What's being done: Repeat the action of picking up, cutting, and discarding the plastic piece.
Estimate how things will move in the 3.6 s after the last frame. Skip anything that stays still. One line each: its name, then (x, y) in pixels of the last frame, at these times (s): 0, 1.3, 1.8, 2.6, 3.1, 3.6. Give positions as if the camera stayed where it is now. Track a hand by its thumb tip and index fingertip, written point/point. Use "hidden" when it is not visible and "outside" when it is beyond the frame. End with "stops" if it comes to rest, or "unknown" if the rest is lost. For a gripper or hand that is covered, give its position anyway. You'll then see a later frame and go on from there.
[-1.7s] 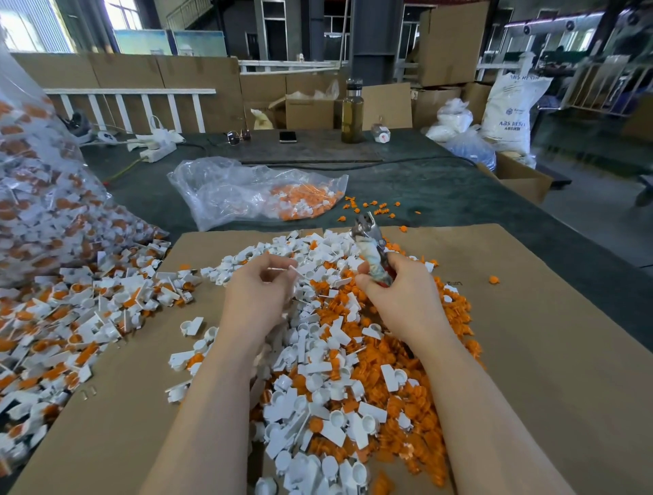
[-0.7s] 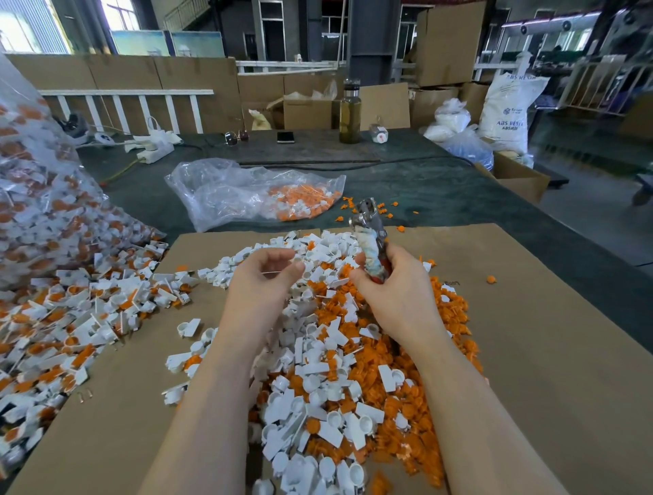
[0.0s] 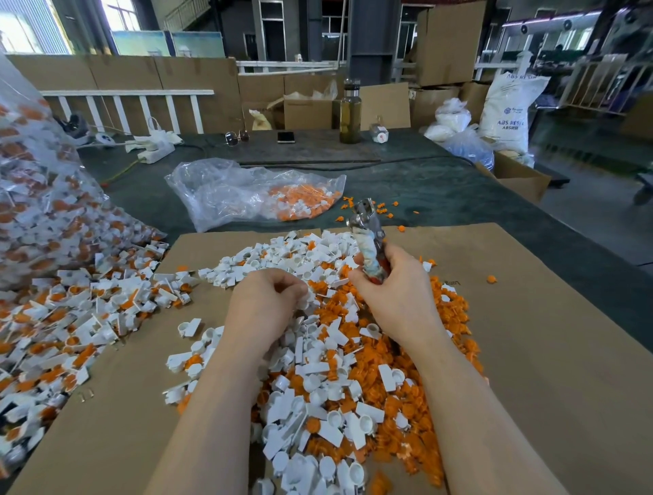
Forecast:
metal pliers with taped red handles: (367, 233) (358, 232) (361, 229) (358, 233) (349, 242) (350, 239)
small white plastic piece: hidden (335, 270) (333, 265) (319, 258) (318, 259) (330, 263)
small orange plastic cap: hidden hidden (343, 267) (330, 261) (328, 262) (338, 264)
left hand: (303, 279)/(308, 286) (337, 267)/(336, 272) (335, 265)/(335, 265) (323, 257)/(322, 256) (323, 257)/(320, 258) (332, 263)/(329, 263)
right hand: (348, 268)/(360, 256) (342, 272)/(354, 254) (344, 269)/(355, 250) (346, 266)/(350, 249) (339, 268)/(346, 261) (337, 265)/(344, 253)

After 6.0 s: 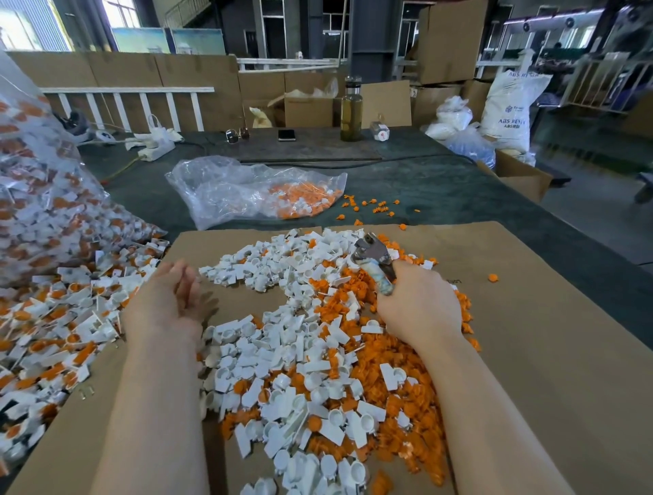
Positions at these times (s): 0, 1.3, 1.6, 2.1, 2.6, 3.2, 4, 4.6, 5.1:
metal pliers with taped red handles: (373, 261) (364, 271) (362, 272) (376, 262) (348, 285) (357, 254) (381, 227) (385, 222) (370, 232)
small white plastic piece: hidden hidden hidden hidden (285, 288) (285, 275) (331, 264) (337, 261) (342, 262)
left hand: (177, 272)/(176, 256) (279, 293)/(266, 281) (267, 291)/(253, 280) (272, 290)/(279, 278) (289, 289)/(281, 275) (287, 270)/(286, 273) (332, 273)/(334, 259) (337, 260)/(335, 260) (338, 260)/(335, 258)
right hand: (384, 286)/(393, 287) (363, 288)/(378, 276) (366, 295)/(379, 281) (385, 286)/(392, 286) (355, 305)/(364, 296) (350, 276)/(367, 277) (360, 251)/(364, 249) (358, 246)/(359, 244) (347, 252)/(356, 251)

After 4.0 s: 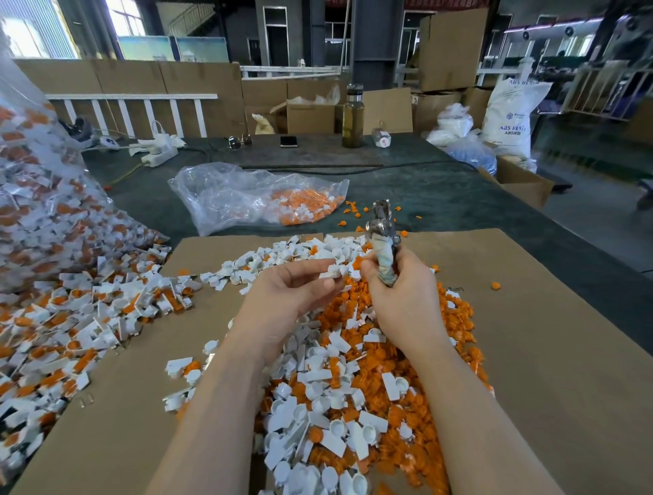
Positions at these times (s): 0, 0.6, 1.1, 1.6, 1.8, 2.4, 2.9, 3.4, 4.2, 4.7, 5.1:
metal pliers with taped red handles: (383, 235) (387, 230) (373, 239) (373, 240) (368, 242) (354, 247) (347, 268) (344, 272) (373, 259) (366, 273) (343, 283)
small white plastic piece: (333, 272) (339, 268) (344, 270) (338, 260) (340, 261) (329, 263) (310, 253) (309, 254) (168, 283) hidden hidden
small orange plastic cap: (358, 263) (354, 257) (346, 262) (348, 260) (349, 261) (338, 263) (322, 254) (318, 257) (160, 284) hidden hidden
left hand: (334, 281)/(335, 266) (339, 267)/(337, 268) (340, 268)/(336, 266) (341, 267)/(340, 259) (346, 267)/(342, 259) (336, 262)/(332, 262) (318, 257)/(316, 254) (318, 257)/(316, 257) (168, 287)/(166, 289) (188, 260)/(182, 260) (295, 287)/(287, 276)
right hand: (362, 258)/(366, 257) (360, 254)/(361, 251) (349, 259)/(358, 259) (350, 261)/(362, 262) (348, 264)/(361, 264) (342, 275)/(344, 263) (337, 299)/(342, 290) (342, 296)/(339, 298) (363, 277)/(380, 283) (369, 293)/(384, 299) (343, 301)/(359, 302)

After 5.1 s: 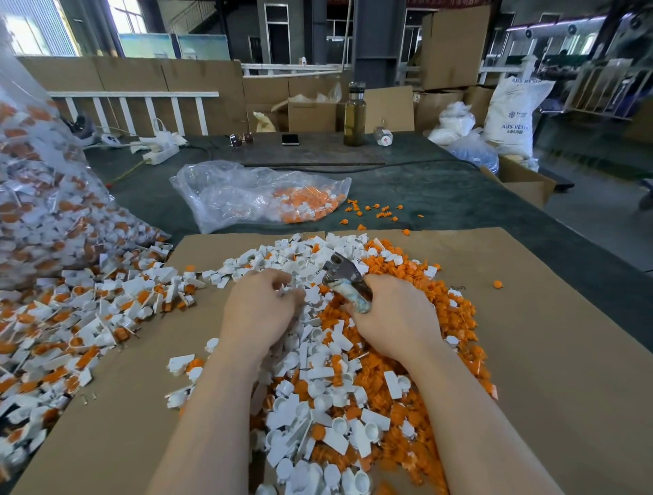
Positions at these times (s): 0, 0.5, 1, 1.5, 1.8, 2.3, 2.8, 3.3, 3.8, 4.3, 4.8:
metal pliers with taped red handles: (345, 281) (347, 275) (355, 267) (334, 277) (326, 291) (357, 248) (362, 244) (369, 240) (363, 241) stops
small white plastic piece: hidden hidden hidden (286, 276) (283, 268) (303, 267) (331, 266) (339, 266) (341, 269) (325, 262) (320, 259)
left hand: (298, 284)/(289, 274) (299, 296)/(302, 287) (293, 276)/(300, 277) (275, 259)/(286, 256) (286, 265)/(288, 253) (309, 271)/(304, 262) (336, 273)/(331, 268) (345, 265)/(345, 267) (347, 270)/(347, 271) (331, 262)/(326, 263) (327, 260)/(321, 258)
right hand: (345, 299)/(362, 300) (345, 295)/(362, 294) (358, 293)/(367, 287) (333, 296)/(347, 294) (332, 309)/(343, 302) (346, 275)/(350, 268) (345, 268)/(352, 253) (349, 267)/(357, 255) (347, 269)/(354, 254) (350, 271)/(349, 257) (343, 268)/(346, 267)

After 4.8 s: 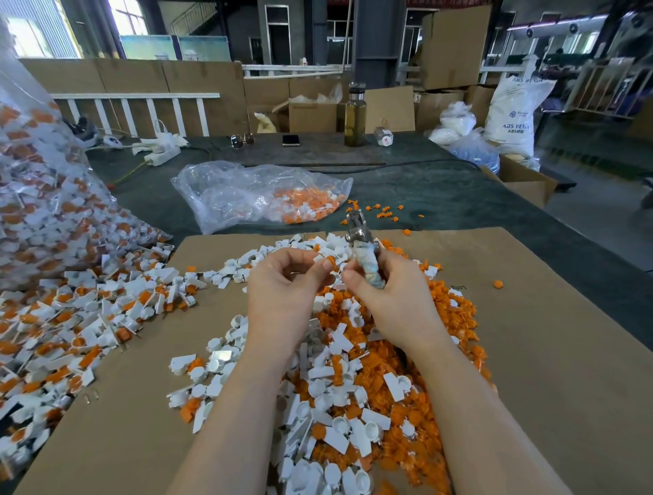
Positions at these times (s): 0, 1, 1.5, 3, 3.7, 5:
metal pliers with taped red handles: (362, 243) (370, 235) (347, 266) (349, 268) (337, 271) (340, 232)
small white plastic piece: (320, 259) (336, 263) (312, 252) (161, 281) hidden hidden
small orange plastic cap: (331, 261) (344, 264) (322, 253) (153, 283) hidden hidden
left hand: (327, 260)/(321, 258) (341, 262)/(338, 262) (319, 255)/(318, 253) (168, 280)/(169, 274) (338, 267)/(326, 272) (330, 281)/(327, 284)
right hand: (343, 268)/(346, 267) (347, 259)/(355, 272) (335, 299)/(345, 295) (347, 291)/(357, 291) (343, 300)/(349, 270) (341, 287)/(343, 290)

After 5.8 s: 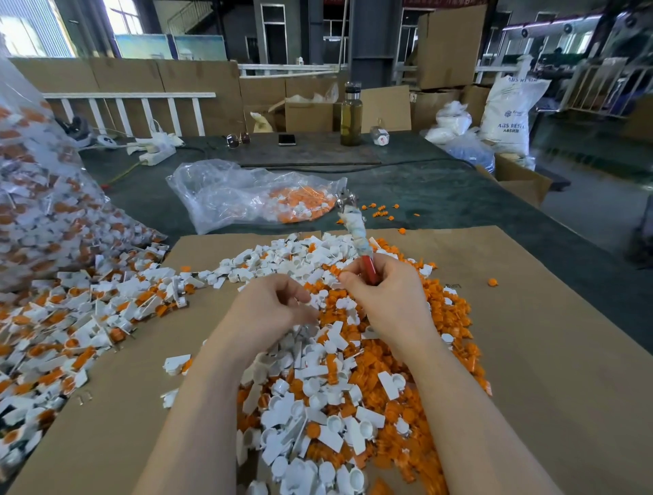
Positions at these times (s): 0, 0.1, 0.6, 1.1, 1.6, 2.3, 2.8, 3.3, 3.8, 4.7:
metal pliers with taped red handles: (351, 212) (349, 213) (344, 215) (345, 212) (342, 213) (342, 225) (325, 262) (318, 264) (326, 249) (347, 233)
small white plastic piece: hidden hidden (317, 293) (324, 270) (331, 269) (310, 260) (288, 251) (282, 250) (208, 257) hidden
small orange plastic cap: hidden hidden (342, 275) (334, 267) (339, 266) (320, 260) (298, 249) (292, 250) (201, 251) hidden
left hand: (319, 310)/(310, 300) (314, 320)/(315, 310) (321, 290)/(315, 293) (329, 273)/(326, 277) (339, 269)/(335, 274) (315, 259)/(312, 266) (293, 253)/(293, 258) (288, 252)/(290, 255) (206, 253)/(215, 254) (333, 297)/(329, 298)
right hand: (344, 270)/(347, 280) (345, 271)/(349, 283) (343, 270)/(347, 279) (339, 263)/(347, 270) (341, 264)/(350, 272) (348, 281)/(342, 280) (341, 320)/(337, 301) (346, 311)/(339, 317) (348, 297)/(346, 297) (354, 275)/(366, 293)

